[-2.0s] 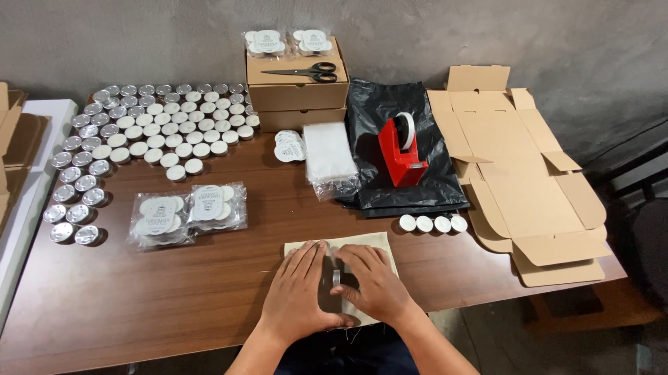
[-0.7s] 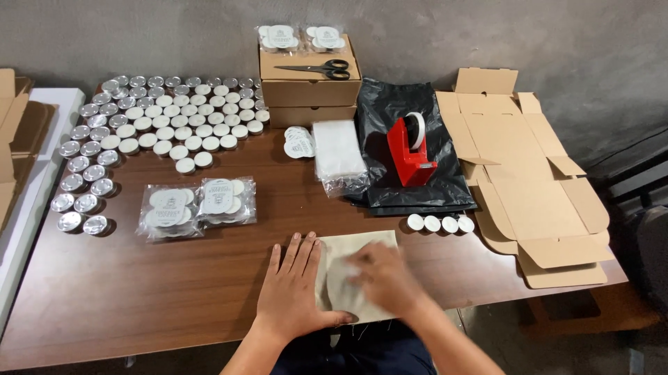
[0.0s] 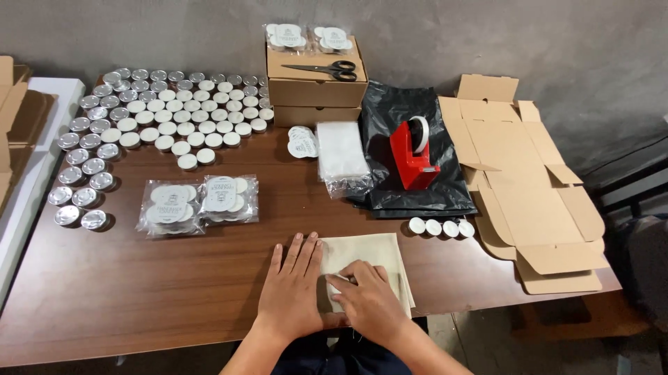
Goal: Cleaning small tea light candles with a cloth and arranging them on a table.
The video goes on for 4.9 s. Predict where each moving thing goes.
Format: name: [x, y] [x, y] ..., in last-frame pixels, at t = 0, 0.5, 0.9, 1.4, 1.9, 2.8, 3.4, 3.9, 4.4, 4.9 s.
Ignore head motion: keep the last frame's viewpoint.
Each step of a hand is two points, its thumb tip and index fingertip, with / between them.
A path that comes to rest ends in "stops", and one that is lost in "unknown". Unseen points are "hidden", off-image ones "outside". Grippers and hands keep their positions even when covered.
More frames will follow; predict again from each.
beige folded cloth: [355, 280] [355, 280] [353, 279] [340, 284] stops
white tea light candle: [337, 286] [403, 254] [415, 286] [377, 280] [334, 275] [337, 272] [333, 283] [346, 256] [345, 255] [332, 282]
left hand: [340, 308]/[319, 243] [352, 323]/[317, 242] [331, 240]/[324, 241] [305, 300]/[288, 310] [333, 295]/[318, 241] [346, 318]/[317, 240] stops
right hand: [340, 296]/[328, 281] [406, 259]/[399, 237] [399, 280]/[405, 280] [342, 227]/[347, 223] [335, 285]/[318, 257] [329, 279]/[349, 273] [328, 295]/[332, 278] [352, 259]/[342, 245] [335, 260]/[344, 249] [325, 292]/[325, 272]

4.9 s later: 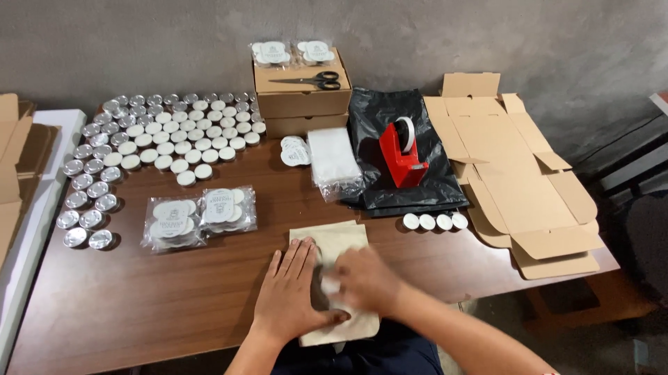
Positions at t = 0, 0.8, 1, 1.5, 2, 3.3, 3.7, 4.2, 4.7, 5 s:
white tea light candle: [330, 284] [344, 249] [328, 287] [340, 255] [339, 254] [340, 262] [337, 261] [334, 261] stops
right hand: [324, 296]/[323, 275] [340, 254]/[341, 238] [326, 298]/[322, 277] [345, 259]/[336, 245] [348, 249]/[355, 252] [334, 254]/[336, 261] [332, 267]/[326, 253] [332, 269]/[332, 258] [330, 264]/[332, 250] [327, 269]/[326, 251]

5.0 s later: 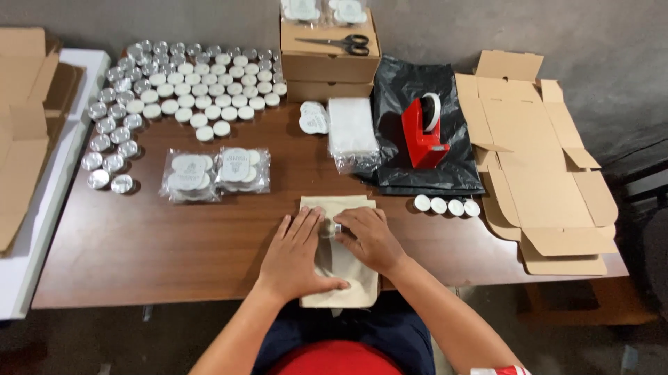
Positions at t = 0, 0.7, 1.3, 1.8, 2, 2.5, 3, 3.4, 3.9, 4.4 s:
white tea light candle: [337, 228] [340, 223] [340, 224] [341, 224] [342, 227] [342, 226] [341, 221] [392, 222] [405, 204] [405, 204]
right hand: [334, 237]/[335, 219] [337, 233]/[338, 215] [336, 233]/[338, 216] [336, 233]/[338, 215] [336, 233]/[335, 221] [335, 232]/[339, 218] [335, 229]/[339, 212] [384, 231]/[391, 216] [393, 241]/[404, 218] [394, 235]/[405, 217]

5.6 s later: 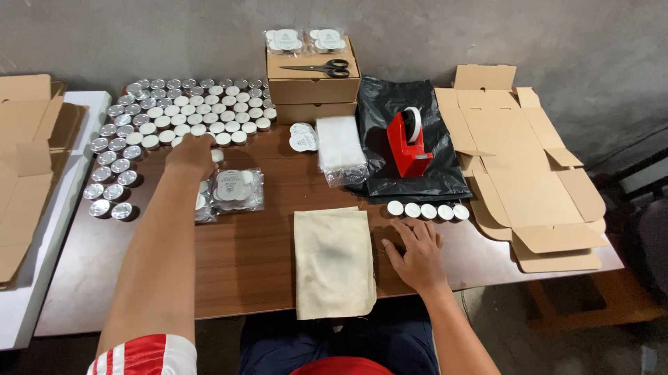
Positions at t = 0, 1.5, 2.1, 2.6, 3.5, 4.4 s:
white tea light candle: hidden [306, 195] [334, 235] [343, 231] [331, 257] [346, 221]
left hand: [214, 164]/[210, 144] [313, 209]/[318, 185] [345, 281]/[320, 220] [346, 288]/[319, 217] [344, 293]/[318, 215] [347, 295]/[316, 216]
right hand: [385, 241]/[392, 224] [386, 241]/[392, 224] [335, 250]/[335, 226] [336, 240]/[340, 224] [322, 262]/[323, 247] [341, 229]/[348, 215]

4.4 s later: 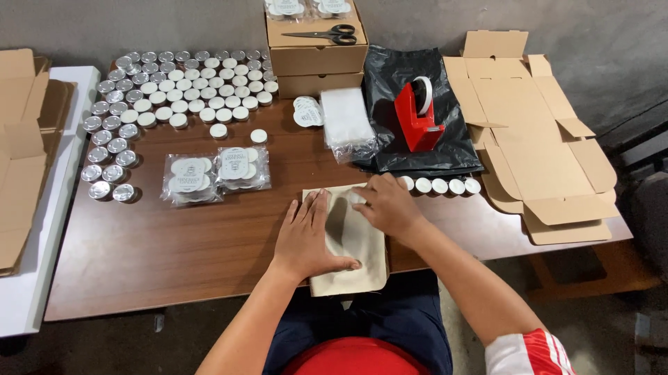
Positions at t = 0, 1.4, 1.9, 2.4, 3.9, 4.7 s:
white tea light candle: [356, 198] [349, 208] [341, 224] [346, 216] [363, 195] [355, 208]
right hand: [350, 206]/[357, 192] [346, 212]/[356, 207] [343, 230]/[342, 220] [344, 215]/[352, 214] [356, 200]/[366, 192] [351, 216]/[352, 197]

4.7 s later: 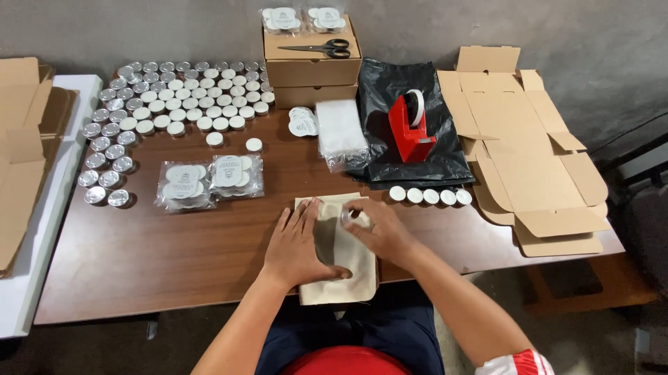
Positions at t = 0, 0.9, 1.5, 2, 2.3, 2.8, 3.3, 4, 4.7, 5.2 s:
white tea light candle: [347, 217] [337, 221] [337, 224] [333, 240] [335, 227] stops
right hand: [342, 225]/[344, 206] [340, 229]/[331, 216] [336, 228]/[333, 213] [329, 246]/[330, 233] [334, 226]/[329, 222] [330, 238]/[329, 225] [331, 232]/[330, 218] [327, 242]/[329, 222] stops

